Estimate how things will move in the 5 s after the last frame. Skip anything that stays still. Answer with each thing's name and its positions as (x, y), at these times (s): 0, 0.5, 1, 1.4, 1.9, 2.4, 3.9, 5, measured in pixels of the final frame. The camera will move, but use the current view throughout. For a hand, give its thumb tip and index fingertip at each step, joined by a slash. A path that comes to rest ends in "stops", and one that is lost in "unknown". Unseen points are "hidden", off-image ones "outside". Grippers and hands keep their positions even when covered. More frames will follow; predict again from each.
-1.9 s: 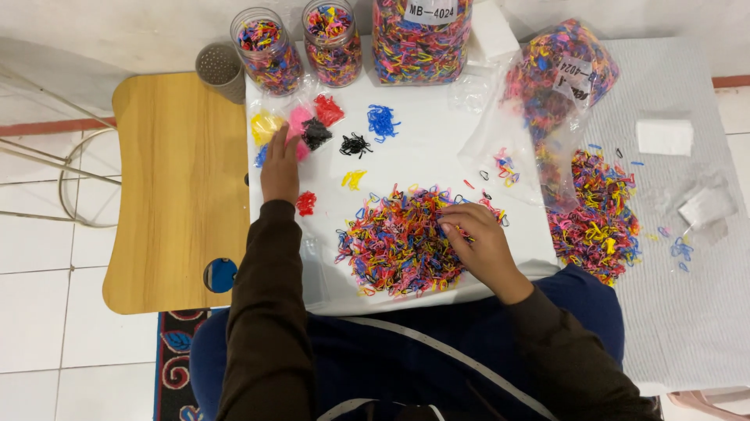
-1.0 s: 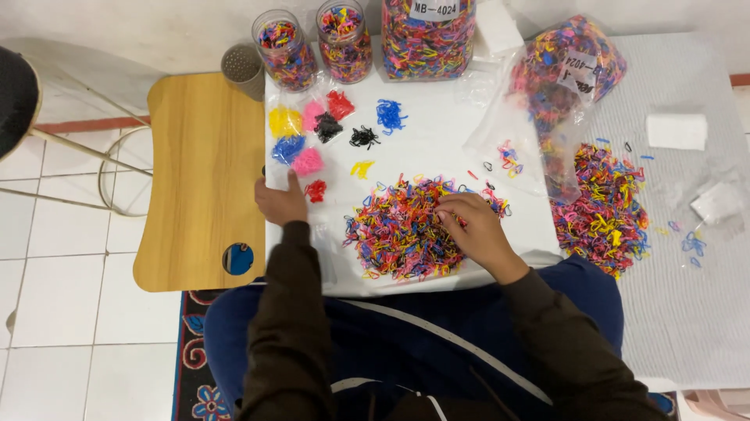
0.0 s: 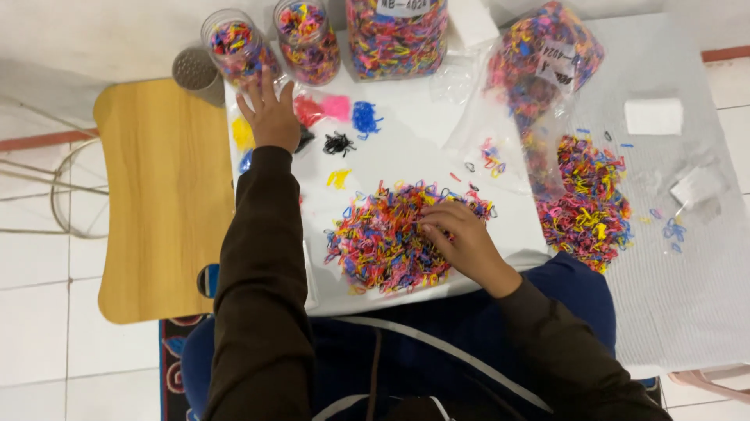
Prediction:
left hand: (283, 116)/(291, 84) (310, 197)/(307, 181) (301, 258)/(262, 248) (296, 262)/(262, 243) (349, 255)/(351, 234) (394, 250)/(390, 221) (384, 237)/(383, 230) (375, 232)/(377, 226)
right hand: (424, 228)/(420, 224) (415, 230)/(410, 226) (410, 243)/(407, 238) (417, 243)/(411, 228) (421, 222)/(420, 216) (399, 235)/(393, 225) (394, 239)/(391, 231) (406, 236)/(395, 222)

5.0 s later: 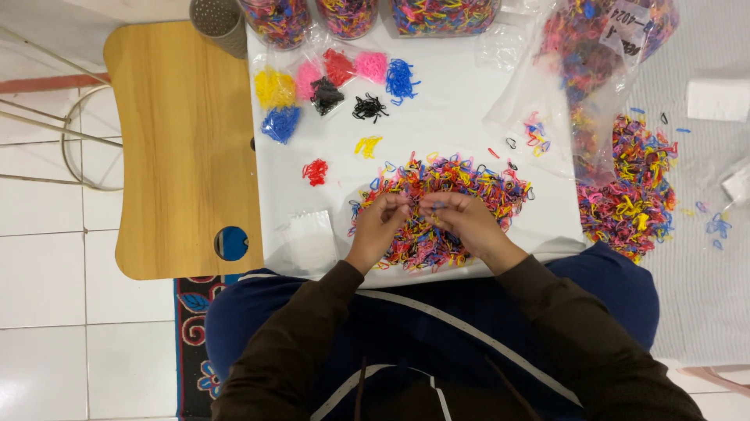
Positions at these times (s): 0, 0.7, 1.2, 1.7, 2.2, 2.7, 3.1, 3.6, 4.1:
black rubber band: hidden (419, 212) (415, 208) (368, 138) (360, 103) hidden hidden hidden hidden
bunch of blue rubber bands: hidden hidden hidden hidden hidden (448, 193) (445, 201) (429, 220) (441, 200)
left hand: (405, 208)/(407, 200) (415, 212)/(419, 207) (414, 210)/(411, 202) (374, 143)/(370, 137) (356, 112)/(360, 98) (395, 205)/(399, 191) (405, 235)/(391, 205) (406, 244)/(391, 209) (406, 243)/(390, 207)
right hand: (435, 213)/(425, 197) (428, 215)/(420, 202) (427, 213)/(419, 200) (435, 209)/(428, 195) (442, 205)/(434, 192) (457, 194)/(443, 180) (451, 202)/(440, 183) (422, 226)/(415, 211) (438, 200)/(436, 193)

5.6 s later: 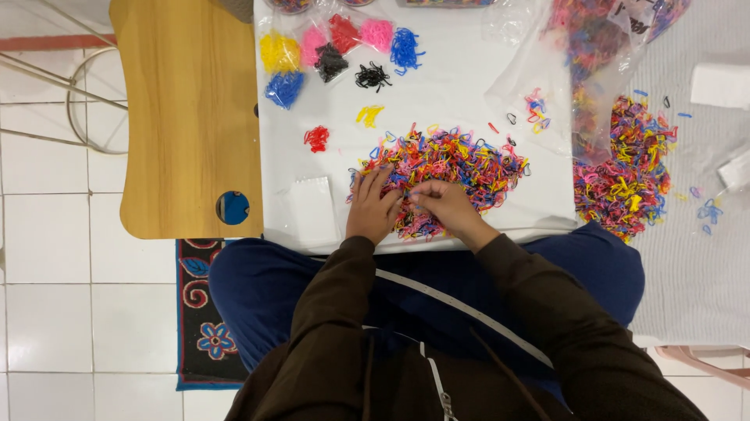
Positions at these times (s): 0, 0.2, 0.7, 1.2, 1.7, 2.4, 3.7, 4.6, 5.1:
bunch of blue rubber bands: (412, 195) (416, 193) (423, 170) (423, 59) (414, 58) hidden hidden hidden hidden
bunch of red rubber bands: hidden hidden hidden hidden hidden hidden hidden (444, 153) (421, 153)
left hand: (404, 198)/(400, 193) (401, 196)/(399, 191) (406, 198)/(395, 179) stops
right hand: (409, 198)/(409, 192) (418, 190)/(413, 183) (427, 180)/(421, 159) (424, 69)/(422, 53) (432, 49)/(431, 32) (496, 172)/(491, 158) (479, 133)/(478, 135) (453, 147)/(442, 141) (434, 149)/(420, 143)

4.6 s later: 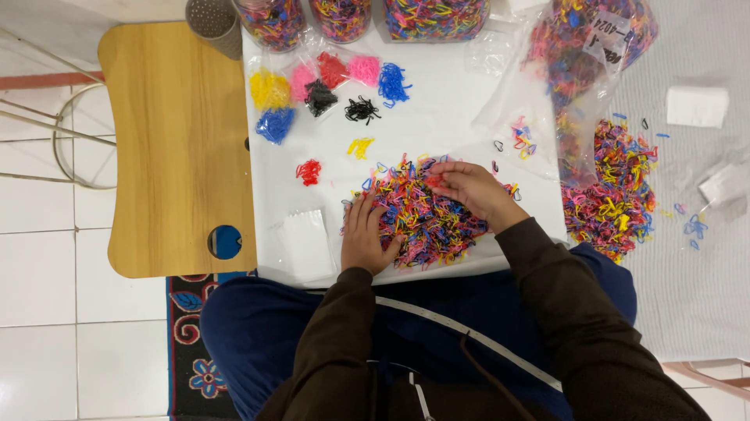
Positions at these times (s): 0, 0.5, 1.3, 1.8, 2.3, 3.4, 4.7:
bunch of red rubber bands: (435, 181) (412, 183) (296, 170) stops
left hand: (402, 235)/(385, 210) (403, 236)/(384, 209) (404, 239)/(387, 209) (403, 239)/(386, 209) (403, 239)/(386, 210) (404, 239)/(387, 211) (412, 188)/(414, 183)
right hand: (443, 176)/(432, 169) (424, 178)/(411, 173) (359, 142)/(335, 136) (442, 198)/(435, 187) (440, 200)/(441, 192) (437, 185)/(435, 177) (444, 183)/(432, 170)

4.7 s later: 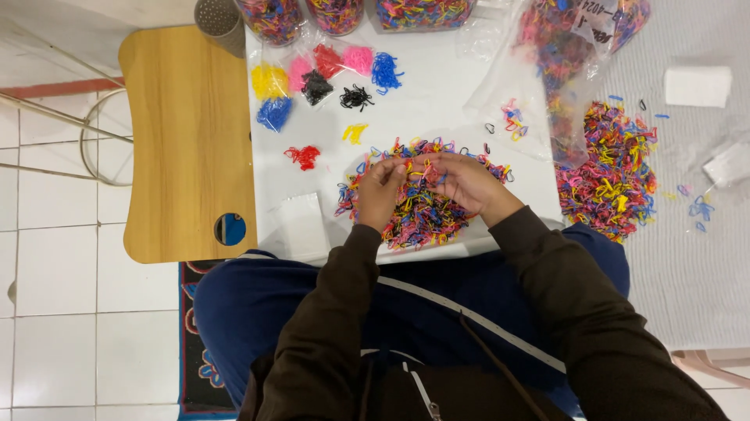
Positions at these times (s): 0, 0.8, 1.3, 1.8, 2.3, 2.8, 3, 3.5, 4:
red rubber bands: (405, 167) (400, 175) (295, 155) hidden hidden hidden hidden hidden hidden
red rubber bands: hidden hidden hidden hidden (437, 178) (413, 179) (404, 181) stops
left hand: (401, 166)/(403, 162) (390, 164)/(395, 158) (293, 155)/(291, 153) (296, 162)/(295, 153) (436, 188)/(433, 170) (410, 178)/(412, 174) stops
right hand: (431, 160)/(420, 149) (423, 170)/(424, 163) (424, 169)/(423, 162) (429, 160)/(424, 153) (443, 148)/(415, 161) (438, 156)/(416, 161) (427, 169)/(413, 168) (413, 185)/(414, 173) (412, 183)/(417, 175)

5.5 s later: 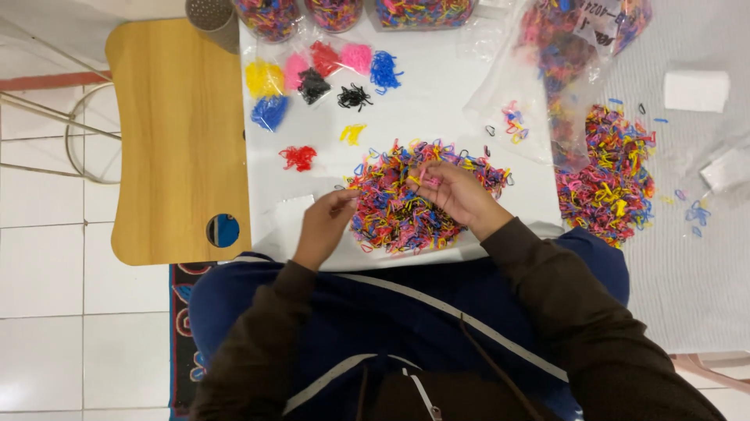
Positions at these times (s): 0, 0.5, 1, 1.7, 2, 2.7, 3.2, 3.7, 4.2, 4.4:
bunch of pink rubber bands: (429, 182) (416, 197) (416, 193) (406, 195) (405, 196) (462, 93) (455, 95) stops
yellow rubber bands: (414, 180) (399, 192) (390, 187) (388, 193) (390, 197) (369, 190) (370, 193) hidden hidden hidden
left hand: (356, 203)/(359, 193) (403, 206)/(396, 185) (389, 193)/(388, 190) (390, 198)/(390, 197) (393, 200)/(390, 198) (376, 194)/(370, 194) (376, 194)/(369, 195) (377, 199)/(368, 185) (400, 212)/(395, 190) (402, 227)/(401, 201)
right hand: (428, 169)/(420, 166) (409, 185)/(401, 181) (418, 175)/(400, 179) (408, 189)/(396, 180) (404, 193)/(393, 182) (484, 64)/(455, 75) (493, 76)/(465, 76) (479, 197)/(485, 178) (438, 209)/(439, 188) (430, 213)/(427, 186)

